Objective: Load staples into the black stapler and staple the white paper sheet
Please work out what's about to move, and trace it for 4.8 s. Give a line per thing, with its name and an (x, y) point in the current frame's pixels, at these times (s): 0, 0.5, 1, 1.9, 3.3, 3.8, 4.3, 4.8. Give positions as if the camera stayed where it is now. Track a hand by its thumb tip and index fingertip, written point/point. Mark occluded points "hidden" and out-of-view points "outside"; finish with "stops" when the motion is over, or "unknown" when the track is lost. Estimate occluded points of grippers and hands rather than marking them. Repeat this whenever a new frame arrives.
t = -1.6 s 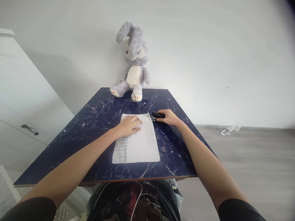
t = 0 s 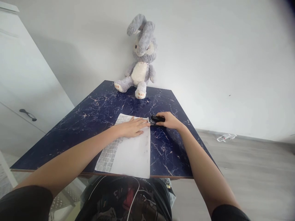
white paper sheet: (126, 145) (130, 144) (132, 142) (134, 142) (135, 143) (136, 146) stops
left hand: (143, 132)/(151, 128) (144, 130)/(151, 126) (145, 131)/(152, 126) (149, 135)/(155, 127) (152, 138)/(154, 124) (154, 141)/(154, 128) (153, 138)/(154, 126) (153, 137)/(154, 126)
right hand: (157, 123)/(156, 121) (157, 123)/(156, 120) (155, 122)/(156, 120) (155, 111)/(155, 119) (158, 109)/(156, 117) (159, 108)/(157, 117) (157, 109)/(157, 117) (156, 110)/(157, 116)

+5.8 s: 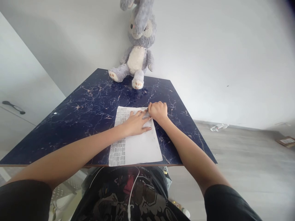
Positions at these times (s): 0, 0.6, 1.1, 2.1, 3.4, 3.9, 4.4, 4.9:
black stapler: (149, 110) (162, 110) (158, 107) (154, 119) (161, 121) (121, 114) (108, 111) (117, 113)
white paper sheet: (135, 136) (135, 136) (135, 138) (145, 133) (152, 135) (108, 127) (92, 126) (105, 127)
left hand: (151, 128)/(152, 118) (150, 127)/(150, 116) (141, 108)/(139, 106) (135, 109)/(136, 110) (159, 124)/(154, 111) (117, 117)/(118, 106) (96, 106)/(99, 102) (106, 110)/(99, 103)
right hand: (152, 102)/(153, 108) (162, 98)/(164, 108) (156, 104)/(158, 104) (160, 105)/(161, 106) (156, 107)/(153, 101) (117, 102)/(115, 96) (107, 100)/(101, 100) (116, 113)/(108, 108)

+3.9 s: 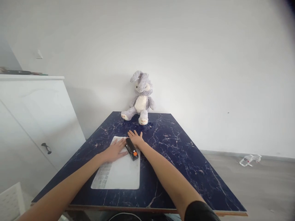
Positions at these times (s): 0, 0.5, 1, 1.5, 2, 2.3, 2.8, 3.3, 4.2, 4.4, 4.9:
black stapler: (131, 149) (121, 147) (128, 149) (151, 153) (151, 152) (151, 152) (151, 147) (150, 148) (150, 148) (149, 148) (147, 142)
white paper sheet: (120, 163) (107, 162) (117, 163) (143, 168) stops
left hand: (128, 152)/(129, 141) (113, 143)/(114, 139) (119, 146)/(114, 140) (143, 149)/(134, 141) (138, 145)/(135, 138) (139, 140)/(145, 137) (142, 138)/(145, 139) (141, 137)/(145, 140) (134, 134)/(139, 138) (136, 135)/(141, 138) (142, 139)/(141, 139)
right hand: (128, 138)/(126, 132) (121, 137)/(116, 137) (128, 149)/(121, 144) (153, 151)/(145, 146) (145, 149)/(148, 146) (149, 150)/(152, 151) (151, 149)/(153, 149) (158, 150)/(151, 147) (157, 149)/(151, 145) (150, 154)/(148, 150) (153, 146)/(145, 143)

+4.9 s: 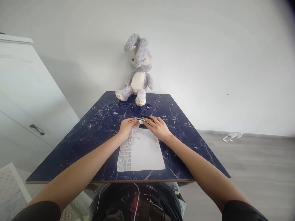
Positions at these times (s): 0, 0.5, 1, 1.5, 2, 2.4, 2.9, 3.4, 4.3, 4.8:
black stapler: (144, 123) (144, 130) (147, 130) (147, 130) (147, 130) (147, 130) (143, 130) (144, 129) (144, 130) (146, 128)
strip of staples: (116, 113) (116, 113) (116, 113) hidden hidden hidden (134, 120) (133, 125) hidden hidden
left hand: (139, 119)/(137, 120) (138, 117)/(138, 113) (148, 129)/(147, 124) (117, 114)/(115, 108) (117, 117)/(118, 118) (127, 112)/(128, 114) (136, 121)/(138, 120) (136, 129)/(137, 127) (135, 131)/(136, 132) (131, 131)/(134, 130)
right hand: (150, 126)/(142, 123) (144, 133)/(144, 129) (147, 125)/(147, 124) (169, 120)/(167, 118) (168, 119)/(166, 119) (166, 116)/(163, 116) (144, 131)/(141, 124) (144, 131)/(141, 125) (145, 132)/(141, 125) (147, 128)/(145, 124)

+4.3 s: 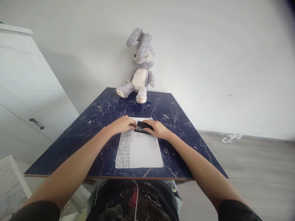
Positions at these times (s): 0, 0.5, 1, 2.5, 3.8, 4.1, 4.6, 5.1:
black stapler: (144, 128) (146, 126) (146, 126) (159, 124) (155, 124) (154, 123) (153, 123) (162, 123)
white paper sheet: (139, 144) (139, 144) (139, 144) (138, 148) (140, 152) stops
left hand: (134, 128)/(135, 129) (131, 128)/(133, 128) (141, 128)/(140, 123) (150, 138)/(155, 130) (152, 142)/(157, 132) stops
right hand: (144, 129)/(141, 123) (147, 126)/(145, 122) (147, 125)/(144, 122) (156, 123)/(155, 122) (156, 116)/(157, 123) (156, 116)/(157, 123) (153, 119)/(155, 123) (160, 127)/(163, 125)

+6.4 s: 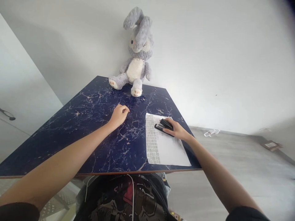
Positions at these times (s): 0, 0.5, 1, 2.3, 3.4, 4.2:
black stapler: (165, 126) (164, 127) (115, 118) (135, 127) (142, 123) (141, 122)
white paper sheet: (165, 141) (162, 140) (110, 133) (129, 141) (137, 138) (137, 136)
left hand: (127, 109)/(129, 112) (96, 93)/(97, 94) (74, 95)/(73, 93) (124, 105)/(126, 108) (134, 125)/(135, 115) (125, 102)/(128, 106)
right hand: (165, 128)/(162, 123) (153, 118)/(152, 111) (111, 109)/(109, 105) (138, 124)/(131, 120) (147, 127)/(140, 122) (141, 130)/(137, 122)

